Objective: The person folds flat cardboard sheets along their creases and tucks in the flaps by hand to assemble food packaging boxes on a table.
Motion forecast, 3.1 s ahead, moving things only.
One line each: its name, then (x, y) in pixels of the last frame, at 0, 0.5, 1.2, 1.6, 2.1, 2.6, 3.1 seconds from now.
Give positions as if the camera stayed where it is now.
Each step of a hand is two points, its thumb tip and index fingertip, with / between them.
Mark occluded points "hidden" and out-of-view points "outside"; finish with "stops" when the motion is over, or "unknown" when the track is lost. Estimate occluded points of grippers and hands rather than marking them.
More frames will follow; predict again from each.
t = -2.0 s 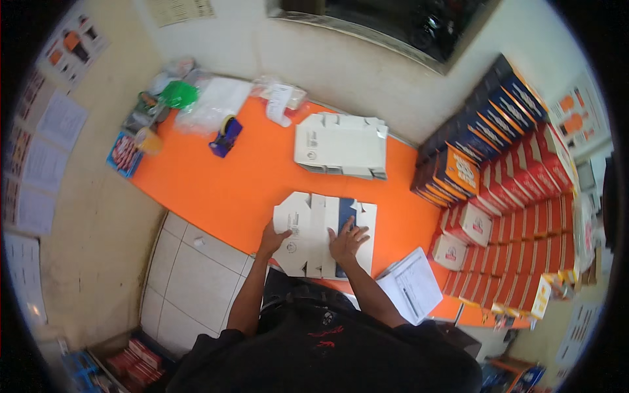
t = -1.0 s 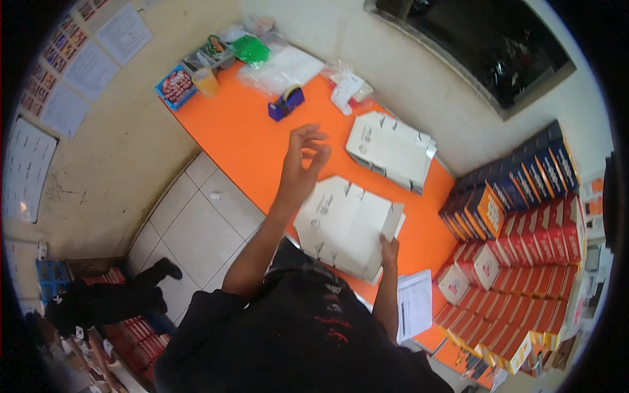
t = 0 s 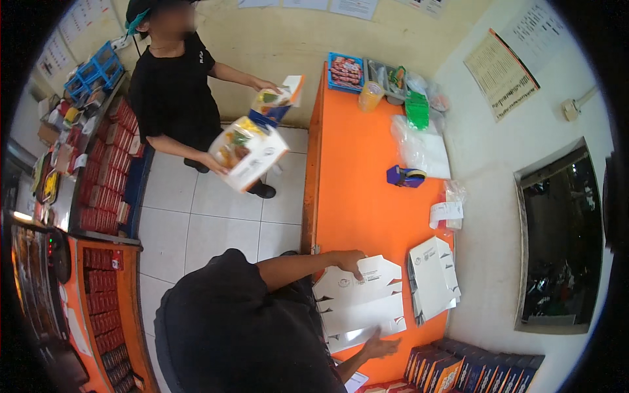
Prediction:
stack of white cardboard box blanks: (362, 301) (350, 304) stops
left hand: (360, 281)/(366, 273) (355, 285)/(362, 277) (361, 269)/(366, 256) (357, 272)/(362, 259) (356, 267)/(360, 256) (361, 264)/(367, 252) (365, 265)/(372, 251)
right hand: (379, 329)/(397, 338) (372, 321)/(388, 310) (367, 318)/(375, 317) (349, 313)/(362, 315) (347, 306)/(367, 308) (364, 326)/(390, 323) (369, 337)/(381, 329)

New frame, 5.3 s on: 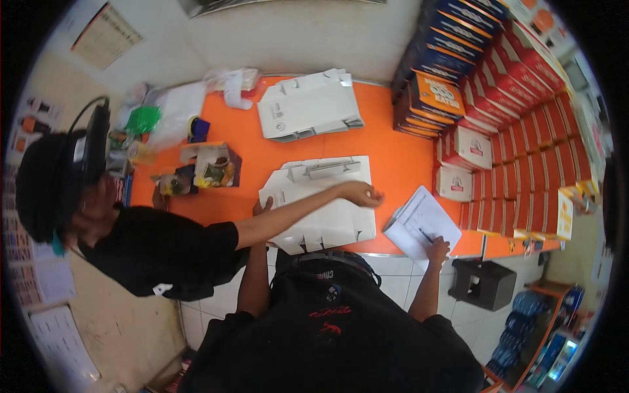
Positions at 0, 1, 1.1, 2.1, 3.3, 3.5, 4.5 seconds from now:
black pen: (427, 236) (406, 227) (402, 229) hidden hidden hidden hidden
left hand: (275, 197)/(272, 190) (266, 203)/(254, 198) (268, 203)/(254, 197) (262, 187)/(268, 190) (268, 185)/(270, 189) (268, 185)/(271, 191) (252, 178)/(259, 184)
right hand: (433, 246)/(437, 241) (408, 210)/(413, 209) (393, 222)/(401, 220) (274, 184)/(275, 175) (286, 183)/(281, 176) (285, 182)/(281, 175) (363, 193)/(373, 190)

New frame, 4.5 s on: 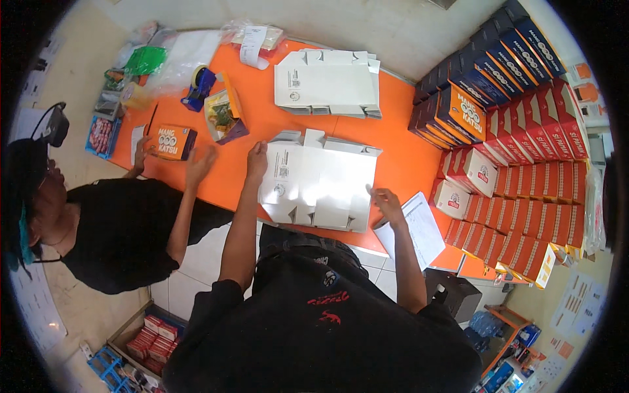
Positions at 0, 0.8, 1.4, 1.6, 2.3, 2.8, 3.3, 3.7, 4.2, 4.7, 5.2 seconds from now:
stack of white cardboard box blanks: (318, 183) (313, 184) (321, 179) (320, 177) (318, 170) (314, 175) (322, 175) (322, 175) (328, 176) (330, 174) (323, 179)
left hand: (264, 141)/(269, 148) (272, 175)/(270, 167) (278, 160)/(279, 159) (279, 161)/(276, 157) (273, 155)/(268, 149) (277, 158)/(270, 153) (282, 158)/(278, 154) (285, 161)/(272, 151) (292, 161)/(273, 149) (291, 164)/(279, 160) (288, 161)/(277, 155)
right hand: (371, 191)/(380, 190) (356, 188)/(369, 188) (335, 220)/(345, 193) (343, 210)/(341, 203) (322, 203)/(324, 188) (324, 193)/(333, 178) (319, 214)/(320, 192) (313, 199)/(316, 192) (303, 227)/(299, 192) (300, 199)/(305, 183) (330, 218)/(333, 182)

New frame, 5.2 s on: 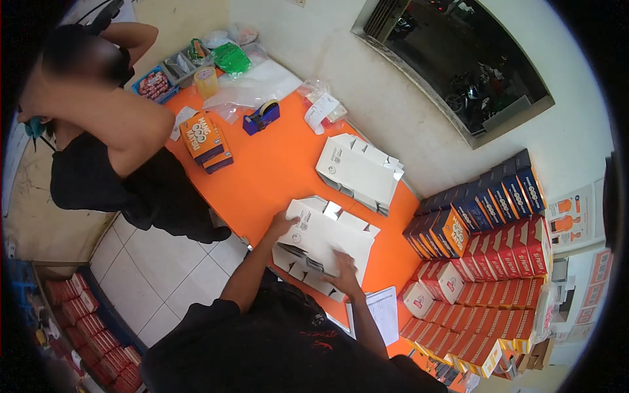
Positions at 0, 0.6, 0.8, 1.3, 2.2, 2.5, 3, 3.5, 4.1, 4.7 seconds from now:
stack of white cardboard box blanks: (324, 246) (326, 243) (325, 243) (321, 237) (337, 230) (334, 227) (321, 252) (323, 257) (345, 230) (351, 220)
left hand: (301, 218)/(293, 208) (299, 215)/(293, 206) (297, 216)/(292, 202) (312, 206)/(313, 188) (331, 210)/(330, 204) (332, 212)/(331, 207) (335, 221)/(334, 218) (345, 223)/(342, 217) (324, 179)/(324, 175) (300, 196)/(298, 187)
right hand: (319, 279)/(333, 251) (341, 284)/(343, 279) (339, 277)/(346, 273) (355, 264)/(371, 247) (358, 211)/(359, 214) (354, 219)/(358, 213) (348, 230)/(351, 223) (353, 240)/(360, 227) (362, 274)/(357, 270) (370, 239)/(381, 231)

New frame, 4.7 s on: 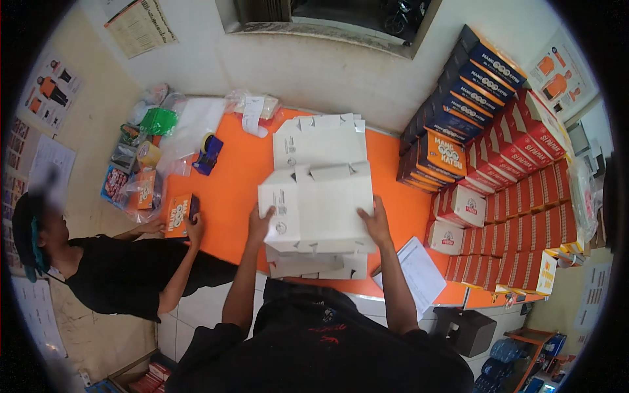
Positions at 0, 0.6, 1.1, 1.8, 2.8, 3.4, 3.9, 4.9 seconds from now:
stack of white cardboard box blanks: (317, 208) (325, 137) (324, 142) (324, 142) (324, 142) hidden hidden hidden
white cardboard box blank: (310, 265) (310, 265) (310, 265) (318, 237) (329, 227) (323, 139) stops
white box blank with orange and navy print: hidden hidden hidden hidden (353, 257) (353, 257) (368, 229) (378, 314)
left hand: (274, 206)/(270, 198) (284, 155)/(274, 154) (272, 172)/(254, 168) (272, 221)/(253, 215) (287, 212)/(287, 204) (277, 123)/(268, 124) (282, 232)/(269, 227) (271, 218)/(262, 216)
right hand: (359, 209)/(367, 194) (360, 154)/(370, 156) (360, 196)/(367, 196) (345, 234)/(350, 219) (364, 227)/(372, 221) (373, 151)/(383, 153) (354, 243)/(367, 241) (353, 231)/(360, 226)

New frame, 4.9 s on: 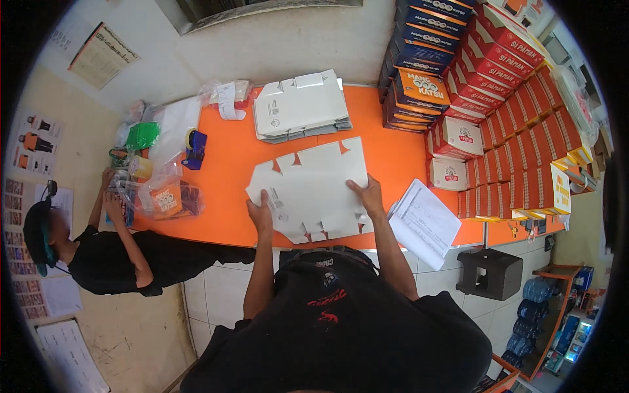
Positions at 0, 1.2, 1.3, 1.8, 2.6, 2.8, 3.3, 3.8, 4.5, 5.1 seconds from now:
white box blank with orange and navy print: (310, 191) (250, 181) (251, 178) (298, 153) (384, 78) (406, 72) (296, 127) (217, 201) (259, 184) (263, 198)
left hand: (265, 192)/(256, 192) (276, 181)/(270, 176) (277, 181)/(270, 176) (337, 183)/(301, 180) (325, 193)/(320, 177) (329, 197)/(324, 177) (278, 198)/(287, 197) (323, 191)/(312, 185) (327, 179)/(319, 178) (339, 183)/(333, 183)
right hand: (348, 183)/(354, 178) (356, 170)/(356, 163) (355, 170)/(355, 164) (339, 180)/(336, 178) (338, 192)/(346, 192) (338, 189)/(345, 187) (347, 196)/(346, 195) (316, 199)/(311, 196) (344, 190)/(334, 191) (351, 197)/(343, 200)

